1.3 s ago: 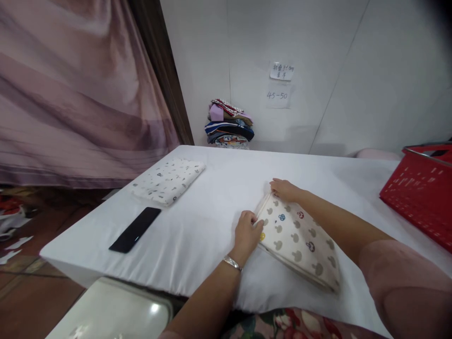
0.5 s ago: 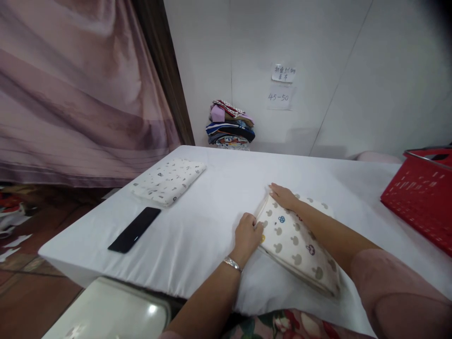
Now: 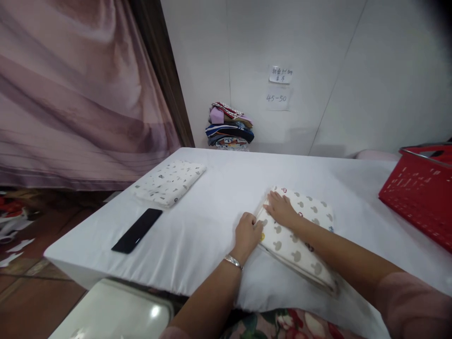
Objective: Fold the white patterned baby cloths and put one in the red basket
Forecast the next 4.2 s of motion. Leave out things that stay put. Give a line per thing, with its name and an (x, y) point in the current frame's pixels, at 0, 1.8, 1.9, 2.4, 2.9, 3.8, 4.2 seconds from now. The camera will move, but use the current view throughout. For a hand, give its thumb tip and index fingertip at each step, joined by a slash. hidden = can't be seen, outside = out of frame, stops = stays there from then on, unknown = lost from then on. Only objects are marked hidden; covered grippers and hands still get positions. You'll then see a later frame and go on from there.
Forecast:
white cloth with gray bunny print: (297, 231) (303, 232) (303, 229) (300, 227) (299, 217) (286, 215) (286, 216)
left hand: (257, 223)/(255, 227) (266, 228)/(261, 220) (270, 222)/(261, 216) (274, 218)/(261, 211) (270, 208)/(255, 194) (258, 215)/(250, 207) (260, 216)/(253, 212)
right hand: (266, 203)/(267, 194) (326, 229)/(329, 215) (326, 228)/(332, 217) (322, 227)/(328, 214) (323, 216)/(327, 202) (269, 210)/(267, 200) (259, 193)/(262, 202)

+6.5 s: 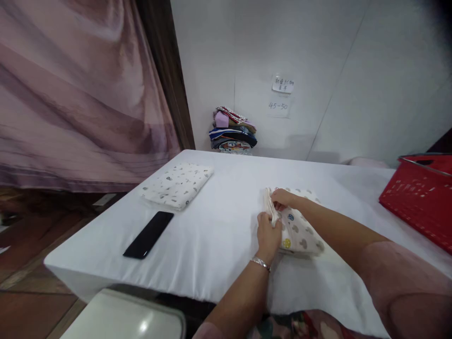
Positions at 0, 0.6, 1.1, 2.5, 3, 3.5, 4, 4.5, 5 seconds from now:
left hand: (277, 221)/(274, 221) (277, 221)/(274, 220) (277, 222)/(273, 221) (278, 222)/(274, 220) (278, 223)/(274, 221) (278, 221)/(274, 221) (273, 219)/(273, 220) (274, 217)/(274, 220) (269, 207)/(271, 210)
right hand: (271, 202)/(272, 204) (274, 196)/(273, 200) (272, 190)/(270, 189) (267, 189)/(270, 186) unknown

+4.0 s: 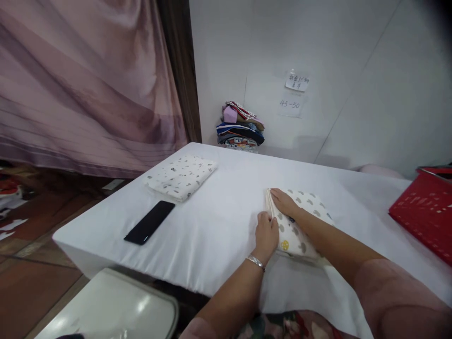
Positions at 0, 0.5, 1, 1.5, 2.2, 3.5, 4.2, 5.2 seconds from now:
left hand: (273, 220)/(273, 221) (274, 218)/(274, 221) (270, 207)/(272, 211) (271, 205)/(273, 204) (276, 206)/(272, 206) (271, 192)/(267, 198) (275, 196)/(268, 198) (273, 213)/(271, 217)
right hand: (274, 196)/(268, 193) (276, 204)/(271, 198) (300, 216)/(297, 208) stops

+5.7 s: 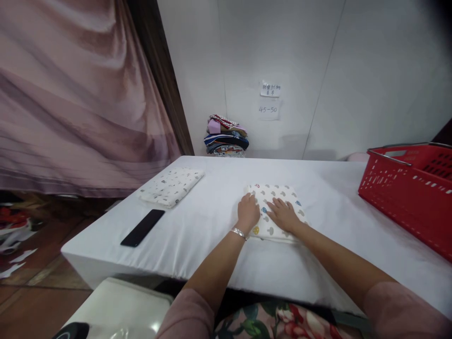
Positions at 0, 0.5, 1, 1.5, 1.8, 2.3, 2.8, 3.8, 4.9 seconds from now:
white cloth with gray bunny print: (275, 211) (275, 211) (275, 211) (275, 211) (276, 211) (281, 211) (287, 211) (285, 211) (283, 209)
left hand: (256, 206)/(254, 198) (260, 211)/(256, 202) (259, 211)/(256, 201) (259, 211)/(256, 202) (253, 208)/(250, 202) (260, 218)/(258, 211) (262, 198)/(260, 193) (249, 197)/(248, 188) (247, 193)/(249, 190)
right hand: (268, 213)/(267, 204) (266, 197)/(266, 190) (251, 196)/(250, 189) (283, 204)/(282, 197) (297, 218)/(301, 207) (311, 216)/(308, 209) (274, 245)/(270, 226) (266, 241)/(260, 226) (267, 243)/(258, 231)

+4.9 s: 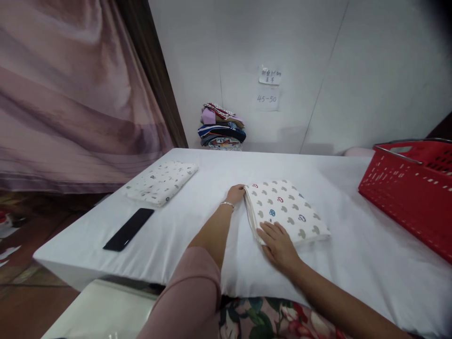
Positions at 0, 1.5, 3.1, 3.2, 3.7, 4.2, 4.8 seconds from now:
white cloth with gray bunny print: (282, 208) (281, 211) (287, 222) (287, 224) stops
left hand: (244, 190)/(247, 187) (259, 212)/(253, 202) (255, 218)/(251, 216) (253, 220)/(249, 220) (253, 221)/(247, 231) (252, 223)/(250, 236) (269, 226)/(261, 212)
right hand: (265, 245)/(256, 232) (303, 209)/(308, 202) (302, 207)/(311, 195) (300, 205)/(306, 190) (262, 196)/(259, 190) stops

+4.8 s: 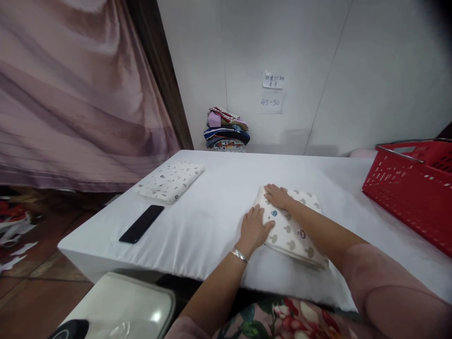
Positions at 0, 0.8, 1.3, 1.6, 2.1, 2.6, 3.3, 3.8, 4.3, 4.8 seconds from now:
white cloth with gray bunny print: (290, 222) (290, 218) (291, 215) (295, 205) (294, 205) (291, 207) (291, 207) (291, 207) (295, 207) (295, 208)
left hand: (273, 221)/(265, 209) (271, 220)/(264, 208) (273, 221)/(266, 210) (279, 230)/(273, 214) (289, 228)/(284, 212) (288, 230)/(283, 215) (284, 214)/(280, 202) (282, 214)/(280, 201) (276, 210)/(272, 201) (272, 209)/(267, 199)
right hand: (266, 195)/(263, 188) (312, 199)/(319, 194) (309, 211)/(309, 202) (316, 201)/(320, 194) (313, 225)/(309, 213) (287, 205)/(285, 195) (290, 194)/(286, 192) unknown

